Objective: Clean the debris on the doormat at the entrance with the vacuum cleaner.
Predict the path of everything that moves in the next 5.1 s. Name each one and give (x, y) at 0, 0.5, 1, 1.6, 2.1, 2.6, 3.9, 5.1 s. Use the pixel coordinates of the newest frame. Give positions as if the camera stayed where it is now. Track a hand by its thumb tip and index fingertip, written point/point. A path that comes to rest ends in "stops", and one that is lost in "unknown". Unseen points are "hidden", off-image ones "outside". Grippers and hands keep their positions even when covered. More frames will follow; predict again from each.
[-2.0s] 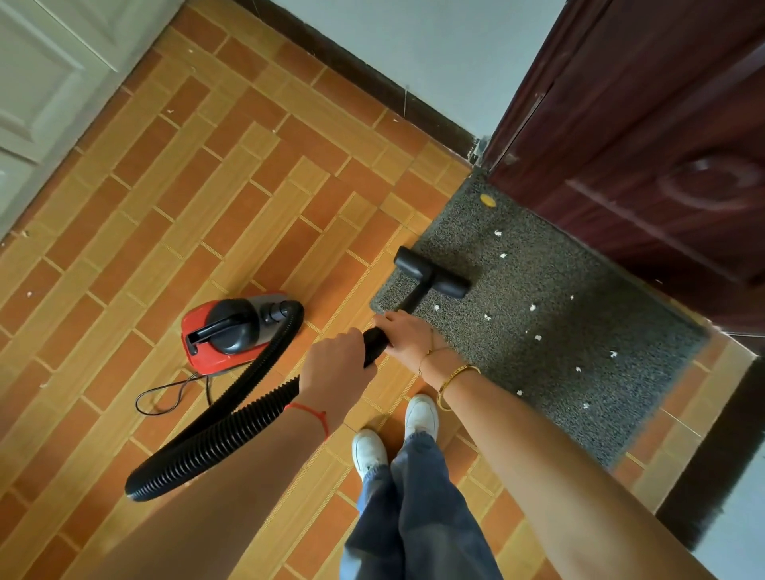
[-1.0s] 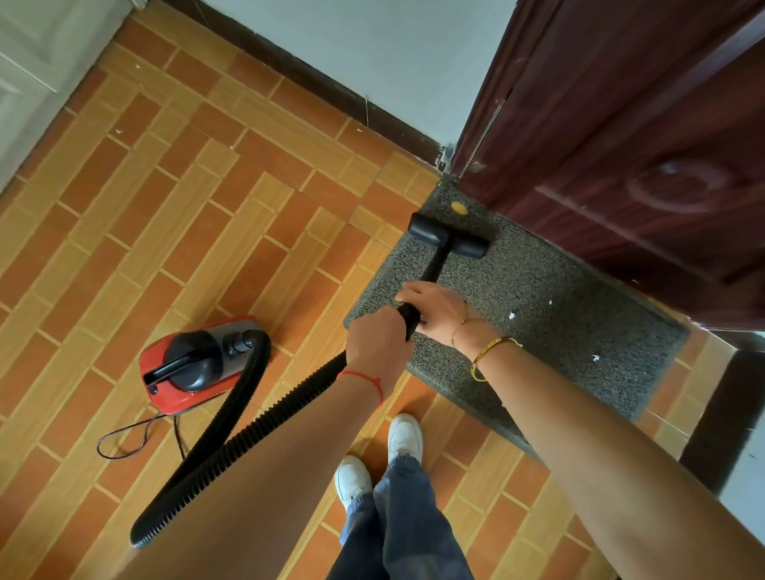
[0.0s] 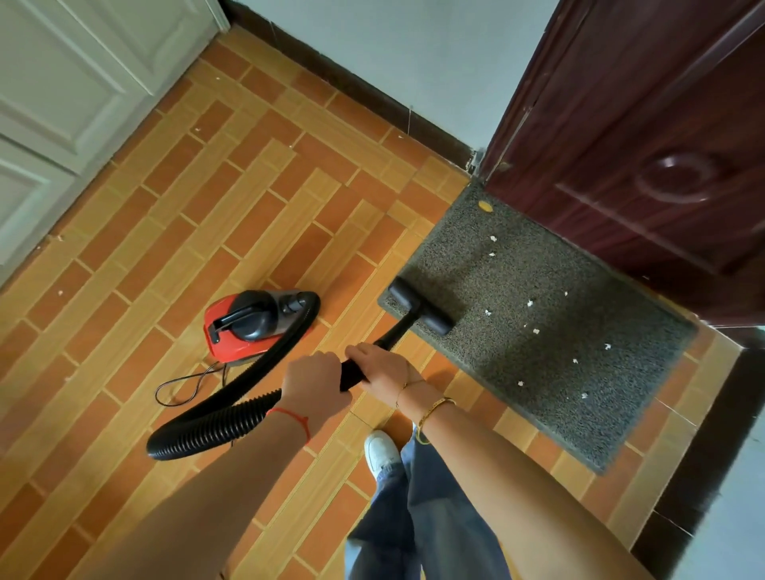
black vacuum wand with hose and floor nozzle: (391, 337) (437, 302) (498, 227) (483, 254) (433, 326) (449, 311) (494, 235) (423, 333)
left hand: (341, 382)/(331, 376) (399, 349)/(388, 344) (472, 273)/(463, 271) (449, 303)/(439, 300) (395, 378)/(382, 371) (414, 358)/(400, 349) (464, 280)/(454, 277) (385, 388)/(370, 382)
right hand: (358, 373)/(351, 360) (416, 336)/(405, 322) (487, 265)/(474, 257) (468, 295)/(455, 285) (414, 362)/(399, 348) (431, 343)/(420, 332) (481, 271)/(469, 263) (390, 375)/(388, 367)

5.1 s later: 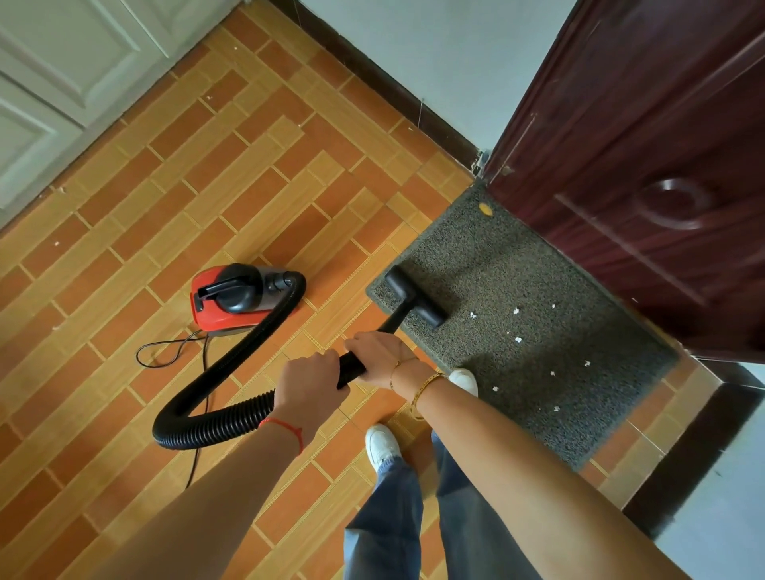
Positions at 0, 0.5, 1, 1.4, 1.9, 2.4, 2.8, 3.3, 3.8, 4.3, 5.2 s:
black vacuum wand with hose and floor nozzle: (391, 324) (467, 251) (502, 203) (480, 236) (416, 335) (417, 375) (478, 341) (546, 272) (556, 270) (487, 348) (505, 394)
red and black vacuum canister: (240, 295) (240, 295) (240, 295) (240, 295) (240, 295) (240, 295) (240, 295) (260, 293) (294, 284) (290, 324) (292, 358)
left hand: (344, 372)/(331, 365) (435, 303)/(426, 298) (474, 254)/(465, 243) (444, 283)/(435, 277) (369, 388)/(361, 373) (363, 430)/(356, 415) (437, 395)/(431, 382) (509, 322)/(500, 315) (521, 322)/(511, 313) (442, 407)/(430, 394) (462, 453)/(450, 437)
right hand: (353, 361)/(353, 354) (442, 288)/(437, 288) (475, 239)/(474, 238) (453, 270)/(452, 267) (383, 368)/(382, 358) (378, 408)/(382, 397) (447, 374)/(448, 366) (519, 302)/(516, 296) (531, 303)/(527, 295) (455, 382)/(452, 370) (471, 425)/(472, 413)

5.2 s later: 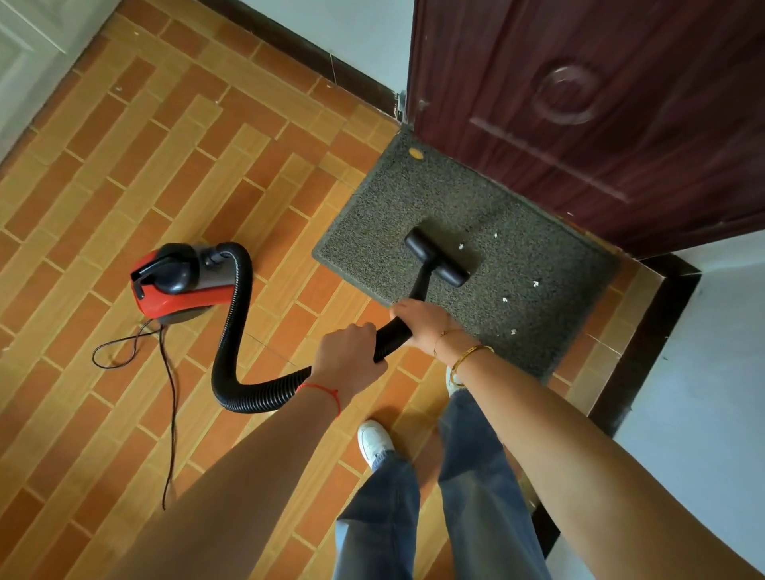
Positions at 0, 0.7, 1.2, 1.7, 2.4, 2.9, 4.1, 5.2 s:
black vacuum wand with hose and floor nozzle: (418, 292) (518, 187) (507, 211) (453, 301) (434, 357) (501, 282) (478, 315) (431, 418)
red and black vacuum canister: (182, 279) (278, 205) (272, 211) (226, 285) (208, 328) (266, 273) (247, 299) (207, 377)
left hand: (379, 350)/(369, 339) (492, 238)/(479, 232) (480, 264)/(466, 257) (424, 363)/(411, 352) (403, 429)/(390, 415) (479, 343)/(464, 334) (451, 379)/(436, 368) (391, 493)/(379, 478)
right hand: (395, 330)/(396, 320) (501, 227)/(495, 219) (488, 253)/(482, 243) (434, 339)/(430, 330) (415, 396)/(413, 385) (486, 320)/(479, 311) (458, 356)/(453, 346) (405, 453)/(404, 438)

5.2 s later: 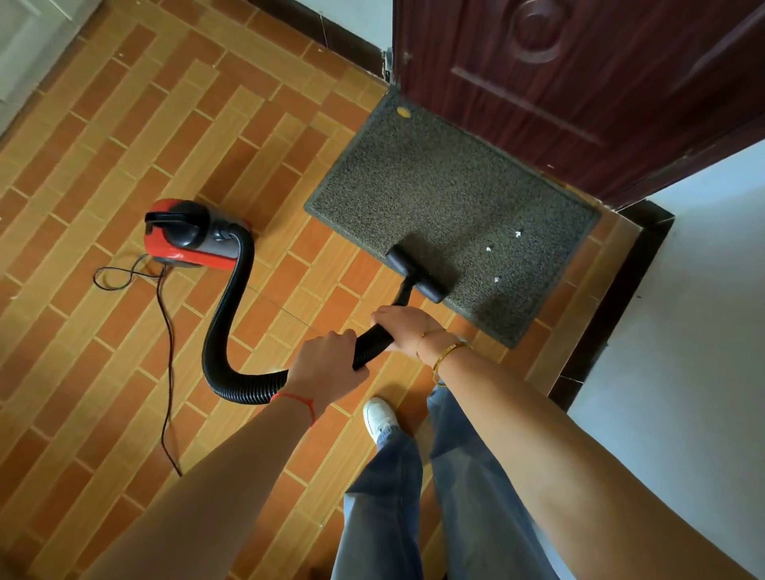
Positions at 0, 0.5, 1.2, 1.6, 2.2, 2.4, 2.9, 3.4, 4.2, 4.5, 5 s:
black vacuum wand with hose and floor nozzle: (400, 299) (410, 268) (461, 188) (492, 138) (450, 168) (419, 193) (365, 236) (384, 213) (445, 101) (436, 100) (371, 159)
red and black vacuum canister: (194, 233) (203, 213) (242, 161) (266, 133) (239, 146) (218, 163) (180, 185) (192, 170) (231, 106) (222, 109) (178, 147)
left hand: (362, 356)/(352, 347) (374, 325)/(363, 317) (434, 238)/(420, 234) (472, 182)/(460, 180) (425, 217)/(410, 212) (389, 244)/(376, 238) (320, 293)/(308, 287) (346, 266)/(336, 263) (417, 157)/(409, 154) (403, 153)/(396, 151) (325, 209)/(313, 205)
right hand: (378, 335)/(378, 325) (391, 307)/(387, 296) (446, 227)/(434, 222) (480, 181)/(470, 174) (433, 210)/(422, 204) (402, 234)/(394, 229) (345, 276)/(335, 270) (356, 257)/(350, 256) (427, 147)/(421, 147) (414, 147)/(409, 147) (346, 204)/(337, 200)

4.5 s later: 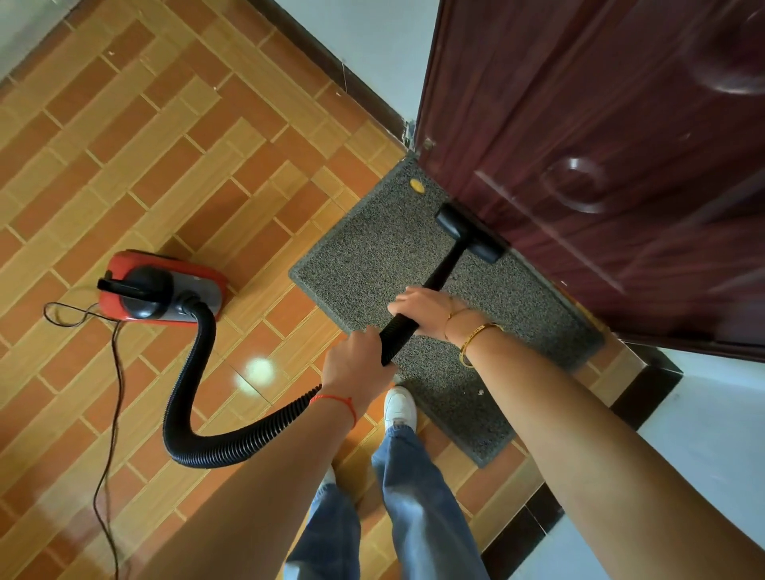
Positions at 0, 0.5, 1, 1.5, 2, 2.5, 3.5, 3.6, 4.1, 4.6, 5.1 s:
black vacuum wand with hose and floor nozzle: (438, 279) (344, 346) (253, 410) (304, 364) (385, 258) (403, 222) (214, 372) (202, 383) (233, 359) (309, 266) (360, 205)
red and black vacuum canister: (159, 291) (96, 328) (44, 364) (64, 339) (135, 281) (150, 273) (156, 290) stops
left hand: (382, 352)/(376, 340) (272, 422)/(261, 405) (154, 496)/(146, 477) (226, 448)/(218, 431) (325, 327)/(315, 317) (346, 290)/(337, 279) (130, 469)/(122, 454) (113, 483)/(106, 468) (160, 454)/(154, 440) (257, 342)/(249, 330) (318, 274)/(310, 266)
right hand: (403, 318)/(398, 314) (309, 380)/(299, 370) (213, 441)/(204, 428) (277, 399)/(264, 389) (352, 292)/(343, 291) (367, 255)/(361, 258) (187, 416)/(173, 406) (175, 430)/(160, 417) (220, 400)/(206, 391) (296, 304)/(287, 298) (348, 248)/(341, 240)

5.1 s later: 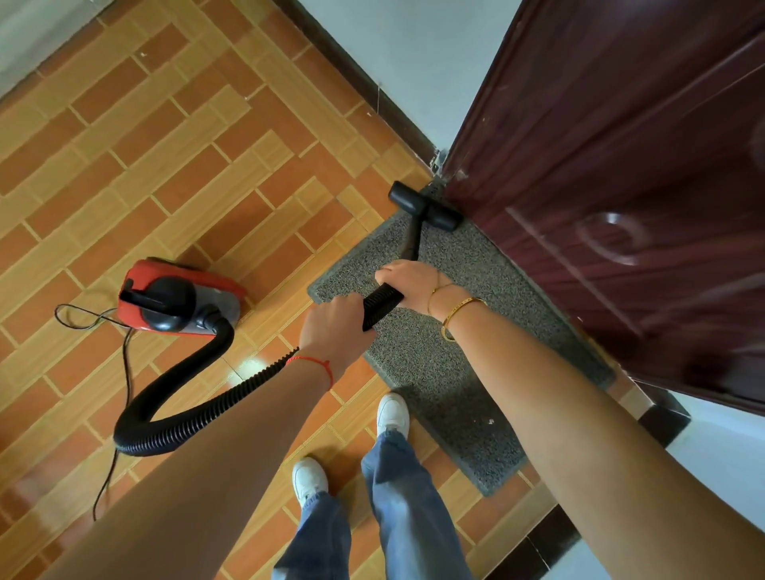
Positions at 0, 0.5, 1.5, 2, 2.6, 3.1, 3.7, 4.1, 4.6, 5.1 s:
black vacuum wand with hose and floor nozzle: (409, 251) (412, 321) (398, 517) (488, 498) (600, 425) (562, 463) outside outside (489, 559) (578, 469)
red and black vacuum canister: (177, 300) (177, 300) (177, 300) (183, 347) (227, 344) (227, 348) (201, 364) (204, 367) (204, 367) (232, 353)
left hand: (365, 320)/(356, 309) (359, 391)/(352, 377) outside/(322, 557) (429, 567)/(420, 540) (555, 485)/(542, 462) (514, 533)/(502, 510) outside outside outside (529, 533)/(519, 512)
right hand: (391, 291)/(384, 282) (390, 360)/(383, 349) (367, 534)/(366, 524) (452, 516)/(449, 502) (561, 450)/(557, 435) (522, 494)/(516, 470) outside outside outside/(447, 562) (540, 497)/(536, 478)

